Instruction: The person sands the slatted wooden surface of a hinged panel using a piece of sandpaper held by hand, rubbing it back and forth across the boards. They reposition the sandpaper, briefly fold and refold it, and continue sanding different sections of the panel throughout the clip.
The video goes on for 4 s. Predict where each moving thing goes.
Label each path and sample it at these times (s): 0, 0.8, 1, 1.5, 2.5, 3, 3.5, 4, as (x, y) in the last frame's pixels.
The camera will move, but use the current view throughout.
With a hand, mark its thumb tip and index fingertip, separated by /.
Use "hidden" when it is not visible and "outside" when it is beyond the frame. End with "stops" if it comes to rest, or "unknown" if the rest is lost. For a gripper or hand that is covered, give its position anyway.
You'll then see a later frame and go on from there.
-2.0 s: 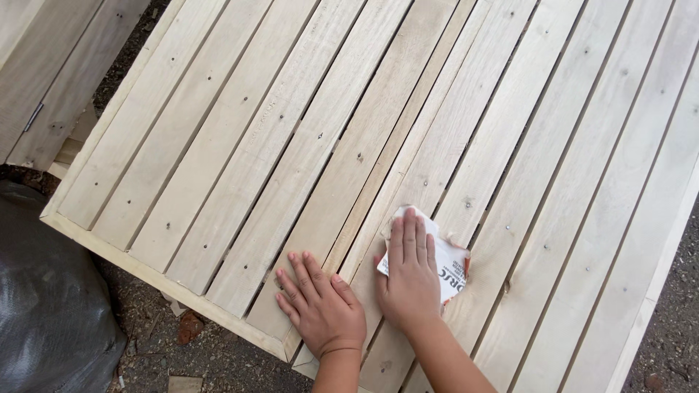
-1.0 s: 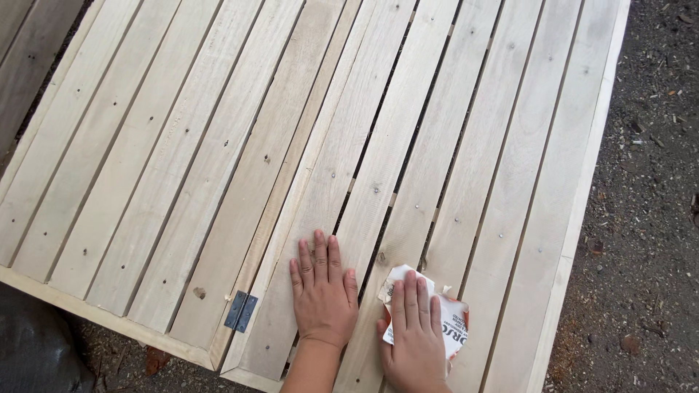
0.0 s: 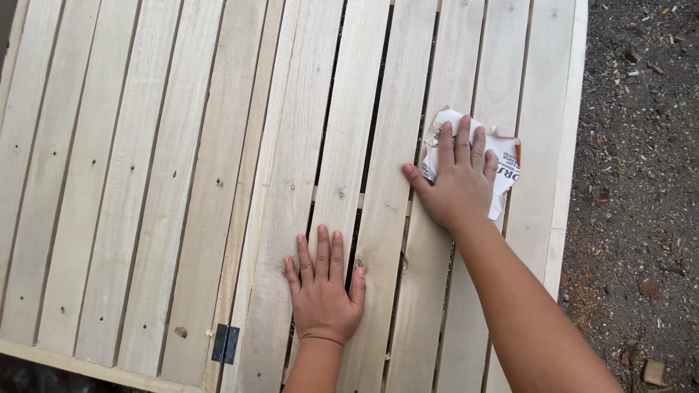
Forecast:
torn orange sandpaper with white backing: (472, 162) (428, 125) (410, 204) (441, 237) (534, 249) (534, 251) (492, 263) (487, 327)
right hand: (406, 168)/(450, 127) (400, 156)/(415, 114) (398, 249)/(405, 202) (397, 250)/(416, 210) (484, 245)/(511, 215) (486, 244)/(512, 211) (434, 254)/(462, 214) (426, 314)/(451, 273)

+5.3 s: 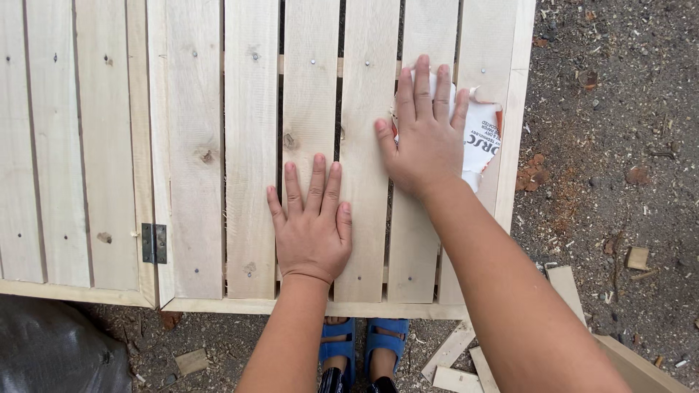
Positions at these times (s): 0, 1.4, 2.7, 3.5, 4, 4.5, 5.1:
torn orange sandpaper with white backing: (450, 129) (450, 159) (453, 155) (445, 269) (457, 114) (460, 130) (453, 190)
right hand: (380, 136)/(406, 86) (387, 163)/(402, 112) (395, 161)/(402, 115) (393, 281)/(404, 236) (409, 130)/(412, 90) (407, 144)/(413, 109) (395, 207)/(409, 164)

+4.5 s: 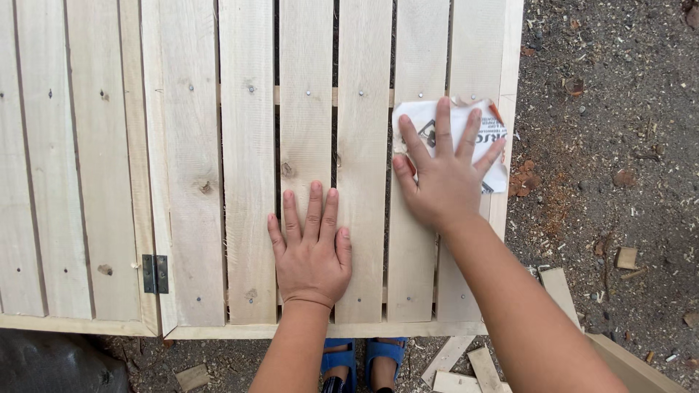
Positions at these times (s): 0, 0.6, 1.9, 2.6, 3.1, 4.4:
torn orange sandpaper with white backing: (450, 146) (446, 204) (438, 255) (441, 279) (445, 158) (450, 158)
right hand: (400, 161)/(404, 126) (390, 222)/(402, 179) (387, 276)/(397, 231) (390, 296)/(396, 254) (397, 177)/(400, 135) (398, 177)/(405, 139)

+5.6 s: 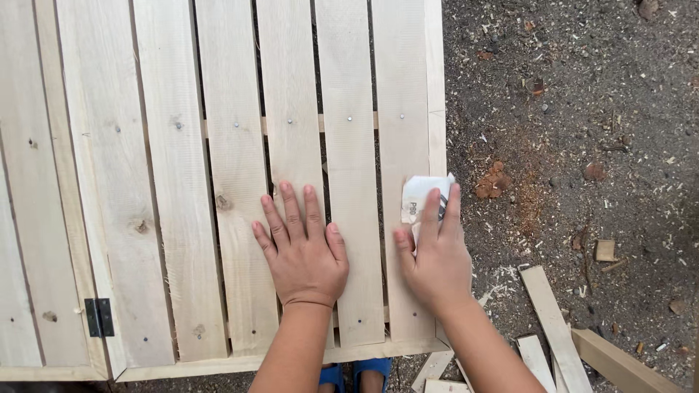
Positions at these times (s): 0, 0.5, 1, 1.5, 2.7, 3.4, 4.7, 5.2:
torn orange sandpaper with white backing: (435, 210) (437, 303) (432, 124) (411, 251) (321, 340) (311, 332) (332, 277) (336, 146)
right hand: (396, 231)/(434, 189) (397, 328)/(423, 283) (388, 134)/(420, 87) (369, 254)/(389, 212) (272, 352)/(283, 306) (259, 346)/(265, 298) (282, 288)/(292, 243) (282, 152)/(290, 109)

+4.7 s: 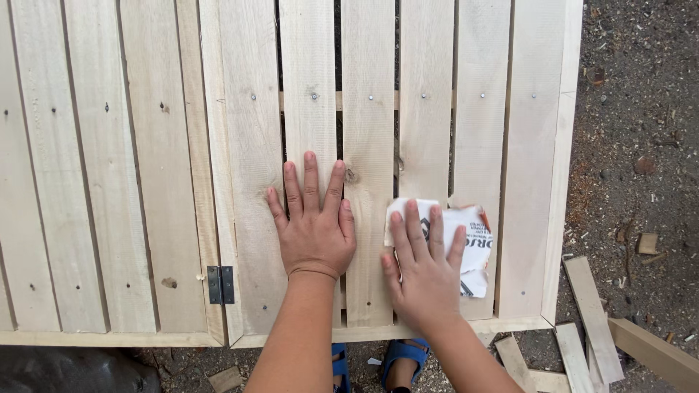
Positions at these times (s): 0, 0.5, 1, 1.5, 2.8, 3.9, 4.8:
torn orange sandpaper with white backing: (439, 246) (448, 116) (448, 210) (446, 315) (433, 292) (432, 118) (429, 221)
right hand: (385, 255)/(396, 212) (391, 120)/(399, 77) (386, 211)/(415, 162) (390, 324)/(409, 276) (388, 313)/(402, 266) (380, 128)/(415, 82) (388, 246)/(407, 204)

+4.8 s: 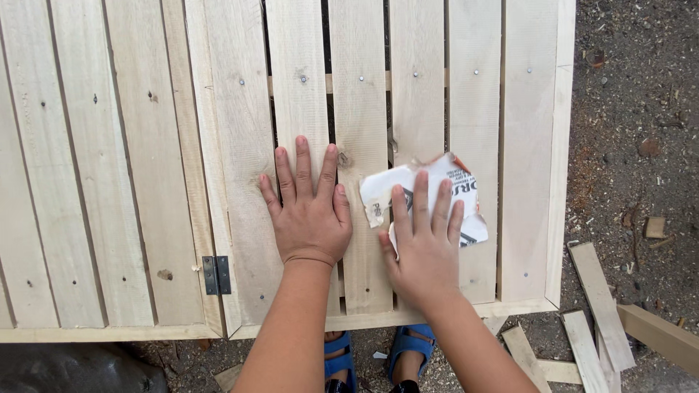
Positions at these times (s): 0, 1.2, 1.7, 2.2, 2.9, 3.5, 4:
torn orange sandpaper with white backing: (423, 205) (428, 109) (437, 225) (432, 290) (457, 139) (440, 235) (391, 270)
left hand: (337, 188)/(331, 145) (340, 187)/(333, 144) (341, 189)/(335, 145) (341, 189)/(333, 145) (340, 180)/(332, 139) (410, 217)/(403, 199) (331, 211)/(309, 175)
right hand: (383, 233)/(400, 189) (380, 117)/(396, 64) (384, 233)/(410, 188) (385, 306)/(408, 257) (491, 137)/(459, 124) (502, 279)/(446, 207) (390, 302)/(384, 244)

